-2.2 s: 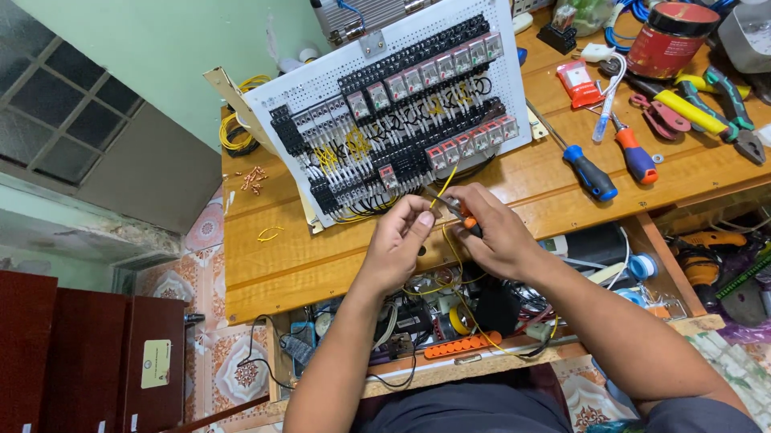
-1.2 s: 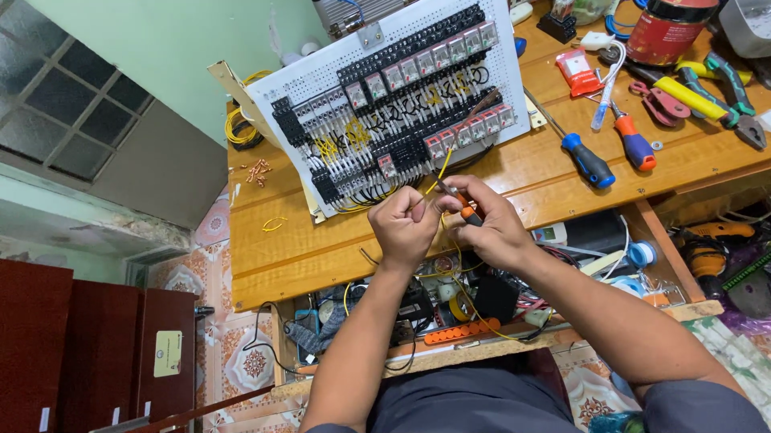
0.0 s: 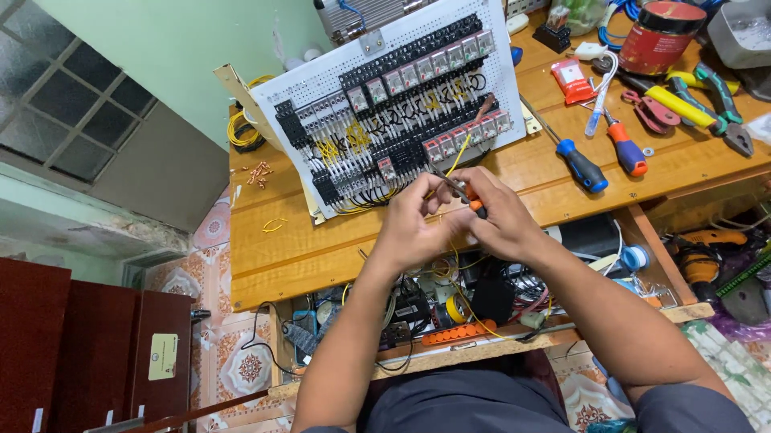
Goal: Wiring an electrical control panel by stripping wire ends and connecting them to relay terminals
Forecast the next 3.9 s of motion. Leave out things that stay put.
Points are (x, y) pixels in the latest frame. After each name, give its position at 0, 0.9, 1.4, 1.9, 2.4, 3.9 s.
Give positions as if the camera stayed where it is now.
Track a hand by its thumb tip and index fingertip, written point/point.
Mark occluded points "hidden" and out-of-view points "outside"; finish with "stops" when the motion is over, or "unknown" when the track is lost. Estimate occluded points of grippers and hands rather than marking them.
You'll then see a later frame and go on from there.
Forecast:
orange-handled snips: (467, 196) (516, 153) (465, 198) (473, 194) (474, 196) (465, 194)
short yellow wire with copper strands: (445, 179) (419, 173) (427, 182) (445, 180) (451, 185) (445, 187)
left hand: (460, 206)/(448, 203) (439, 187)/(422, 204) (419, 186)/(430, 186) (436, 185)/(443, 185) (445, 191)/(456, 196) (464, 194)/(429, 218)
right hand: (462, 216)/(449, 178) (511, 186)/(497, 149) (460, 216)/(440, 184) (465, 211)/(446, 178) (462, 210)/(450, 182) (458, 229)/(450, 191)

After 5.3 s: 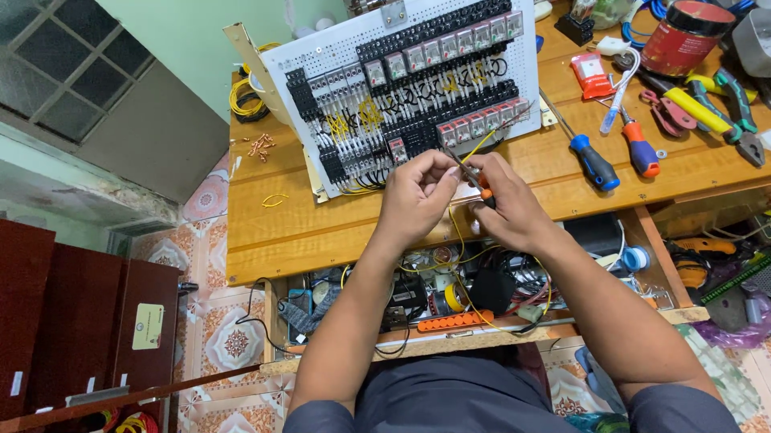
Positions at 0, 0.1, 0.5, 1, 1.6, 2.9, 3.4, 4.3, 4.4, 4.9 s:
orange-handled snips: (479, 184) (480, 184) (483, 182) (490, 184) (485, 180) (491, 178) (506, 171) (496, 171) (504, 183) (493, 194)
short yellow wire with copper strands: (461, 164) (462, 164) (464, 161) (464, 167) (464, 169) (473, 159) (471, 162) (467, 179) (464, 182) (419, 181)
left hand: (454, 173)/(459, 174) (453, 174)/(458, 174) (459, 168)/(464, 172) (490, 181)/(456, 193) (480, 177)/(443, 199) (467, 161)/(473, 163) (475, 174)/(469, 177) (488, 187)/(449, 210) (477, 196)/(442, 213) (416, 195)/(419, 193)
right hand: (478, 201)/(464, 167) (477, 202)/(465, 168) (481, 198)/(468, 165) (480, 208)/(466, 169) (470, 209)/(463, 169) (486, 195)/(476, 164) (490, 193)/(483, 162) (478, 202)/(472, 157) (490, 200)/(475, 162) (485, 216)/(481, 179)

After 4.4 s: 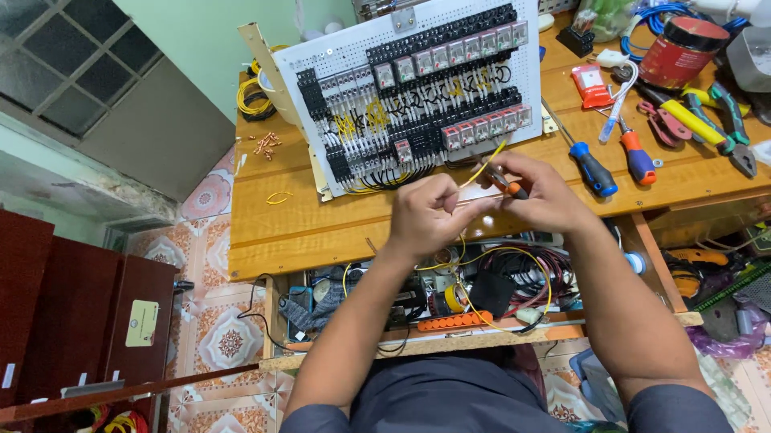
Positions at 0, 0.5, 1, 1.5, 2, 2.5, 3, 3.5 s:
orange-handled snips: (506, 185) (494, 197) (496, 190) (502, 187) stops
short yellow wire with copper strands: (467, 183) (423, 182) (429, 208) (413, 211) (405, 210) (407, 224) (411, 225) (414, 230)
left hand: (480, 196)/(446, 212) (419, 195)/(422, 193) (425, 211)/(428, 214) (425, 213)/(423, 220) (402, 193)/(404, 193) (401, 193)/(395, 189) (400, 194)/(396, 191) (395, 190)/(393, 190)
right hand: (492, 202)/(478, 165) (486, 218)/(482, 183) (484, 194)/(481, 172) (417, 219)/(416, 208) (421, 222)/(428, 219) (420, 235)/(426, 238) (427, 242)/(435, 248) (438, 245)/(445, 254)

